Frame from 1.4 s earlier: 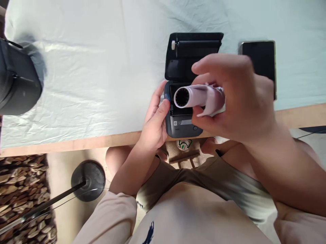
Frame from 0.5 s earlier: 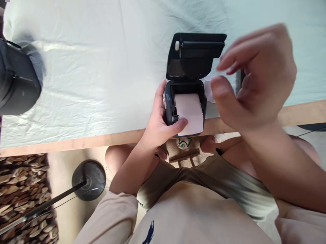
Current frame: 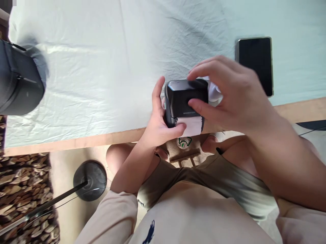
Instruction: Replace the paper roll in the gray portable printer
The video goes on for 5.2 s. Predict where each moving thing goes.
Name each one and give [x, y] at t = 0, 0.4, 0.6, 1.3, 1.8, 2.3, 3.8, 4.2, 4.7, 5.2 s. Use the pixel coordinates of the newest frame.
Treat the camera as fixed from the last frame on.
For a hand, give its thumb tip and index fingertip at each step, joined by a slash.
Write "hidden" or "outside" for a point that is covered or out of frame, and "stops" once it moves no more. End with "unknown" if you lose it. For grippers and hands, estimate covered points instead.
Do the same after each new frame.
white paper roll with wide core: [191, 125] [191, 125] [191, 125] [191, 125] [190, 109] [279, 29] [224, 64] stops
white paper roll with narrow core: [214, 93] [214, 93] [214, 93] [214, 93] [214, 93] [214, 93] [268, 83] [238, 67] [226, 79] [196, 93]
left hand: [189, 121]/[160, 77] [153, 94]/[169, 85] [160, 92]/[168, 84] [169, 93]/[171, 83] [175, 98]/[174, 83] [163, 92]/[170, 89] [167, 93]/[171, 86] [169, 92]/[172, 86] stops
right hand: [195, 99]/[186, 86] [188, 113]/[174, 96] [188, 113]/[175, 93] [207, 90]/[198, 78] [195, 106]/[192, 100] [271, 22]/[252, 28] [253, 85]/[235, 70] [221, 78]/[216, 62] [209, 87]/[211, 54] [193, 97]/[189, 90]

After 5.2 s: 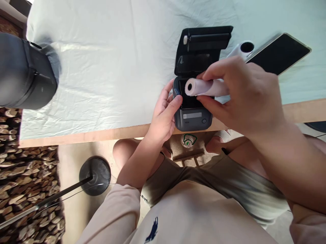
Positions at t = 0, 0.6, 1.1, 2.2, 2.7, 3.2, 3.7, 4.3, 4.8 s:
white paper roll with narrow core: [206, 87] [194, 96] [196, 98] [198, 125] [198, 125] [198, 125] [198, 125] [198, 125] [199, 103]
left hand: [180, 88]/[179, 81] [195, 97]/[180, 78] [198, 108]/[182, 78] [185, 105]/[178, 78] [185, 103]/[178, 80] unknown
right hand: [203, 92]/[199, 85] [196, 112]/[193, 118] [194, 124]/[203, 124] [191, 110]/[189, 79] [192, 108]/[189, 80] [190, 117]/[187, 87] [197, 120]/[190, 89] [219, 86]/[223, 87] [195, 105]/[203, 99]

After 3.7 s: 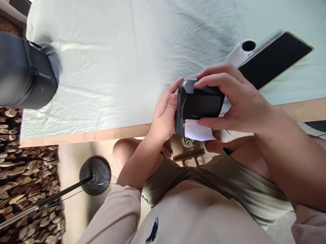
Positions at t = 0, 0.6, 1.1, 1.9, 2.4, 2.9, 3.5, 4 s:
white paper roll with narrow core: [198, 131] [198, 131] [199, 102] [200, 106] [268, 78] [266, 64] [229, 79] [229, 75]
left hand: [174, 87]/[182, 79] [190, 100]/[183, 79] [189, 102]/[184, 80] [182, 94]/[187, 82] [182, 89]/[182, 81] stops
right hand: [198, 119]/[191, 88] [220, 84]/[224, 85] [196, 105]/[203, 98] [208, 110]/[198, 99] [223, 97]/[245, 74] [225, 69]/[246, 56] [215, 91]/[222, 78] [247, 65]/[245, 37]

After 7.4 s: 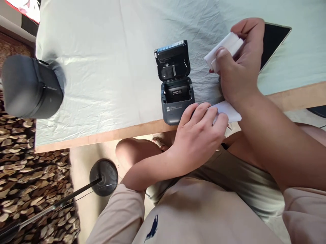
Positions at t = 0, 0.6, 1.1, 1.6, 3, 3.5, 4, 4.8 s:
gray portable printer: [178, 99] [178, 99] [178, 99] [181, 96] [184, 99] [179, 100] [185, 100] [185, 98]
white paper roll with wide core: [224, 52] [258, 15] [262, 11] [265, 8] hidden [188, 101] [188, 102] [189, 111]
white paper roll with narrow core: [227, 113] [225, 98] [209, 68] [216, 66] stops
left hand: [217, 123]/[219, 122] [205, 106]/[221, 98] [196, 86]/[204, 70] [224, 60]/[199, 51] [159, 102]/[147, 117] [157, 110]/[147, 129] [171, 119]/[182, 113] [163, 98]/[162, 98]
right hand: [215, 60]/[231, 41] [271, 6]/outside unknown

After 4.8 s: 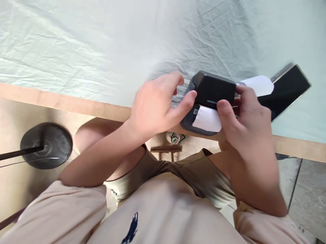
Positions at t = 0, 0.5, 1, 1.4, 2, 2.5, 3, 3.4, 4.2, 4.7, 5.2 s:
gray portable printer: [209, 103] [237, 91] [228, 96] [218, 88] [234, 99] [230, 108] [214, 105] [222, 110] [221, 103] [221, 103] [212, 94]
white paper roll with wide core: [207, 119] [207, 119] [207, 119] [207, 119] [207, 119] [207, 119] [207, 119] [215, 112] outside outside [325, 124]
white paper roll with narrow core: [256, 86] [256, 86] [256, 86] [256, 86] [256, 86] [256, 86] [256, 86] [256, 86] [256, 86] [256, 86] [244, 85]
left hand: [196, 94]/[185, 90] [223, 90]/[205, 59] [217, 85]/[236, 58] [194, 59]/[212, 56] [211, 77]/[224, 67] [216, 79]/[225, 73] [212, 74]/[225, 77] [225, 83]/[230, 79] [217, 70]/[229, 78] [216, 72]/[234, 69] [197, 63]/[223, 73]
right hand: [213, 102]/[223, 87] [238, 109]/[248, 72] [233, 110]/[246, 74] [222, 110]/[243, 60] [281, 91]/[299, 65] [316, 74]/[312, 74] [262, 100]/[260, 68] [236, 108]/[228, 95] [321, 121]/[307, 110] [314, 109]/outside [226, 93]/[238, 75]

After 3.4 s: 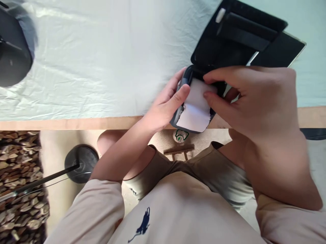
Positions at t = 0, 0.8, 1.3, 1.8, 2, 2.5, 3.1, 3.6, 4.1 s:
gray portable printer: [196, 100] [193, 93] [193, 93] [186, 88] [186, 90] [186, 89] [185, 88] [188, 91] hidden
white paper roll with wide core: [198, 103] outside [312, 81] [317, 84] stops
white paper roll with narrow core: [232, 68] [232, 68] [232, 68] [222, 70] [231, 57] [231, 70] [228, 75] [229, 77] [230, 79]
left hand: [188, 76]/[195, 71] [182, 67]/[193, 71] [181, 69]/[194, 62] [165, 67]/[186, 68] [164, 68]/[180, 71] [164, 65]/[181, 72] [165, 63]/[185, 71] [170, 68]/[180, 67] unknown
right hand: [209, 94]/[200, 84] [300, 83]/[292, 75] [288, 73]/outside [210, 82]/[216, 62] [218, 73]/[232, 49] [247, 62]/[233, 59] [248, 53]/[230, 59] [213, 93]/[229, 66] [217, 93]/[239, 62]

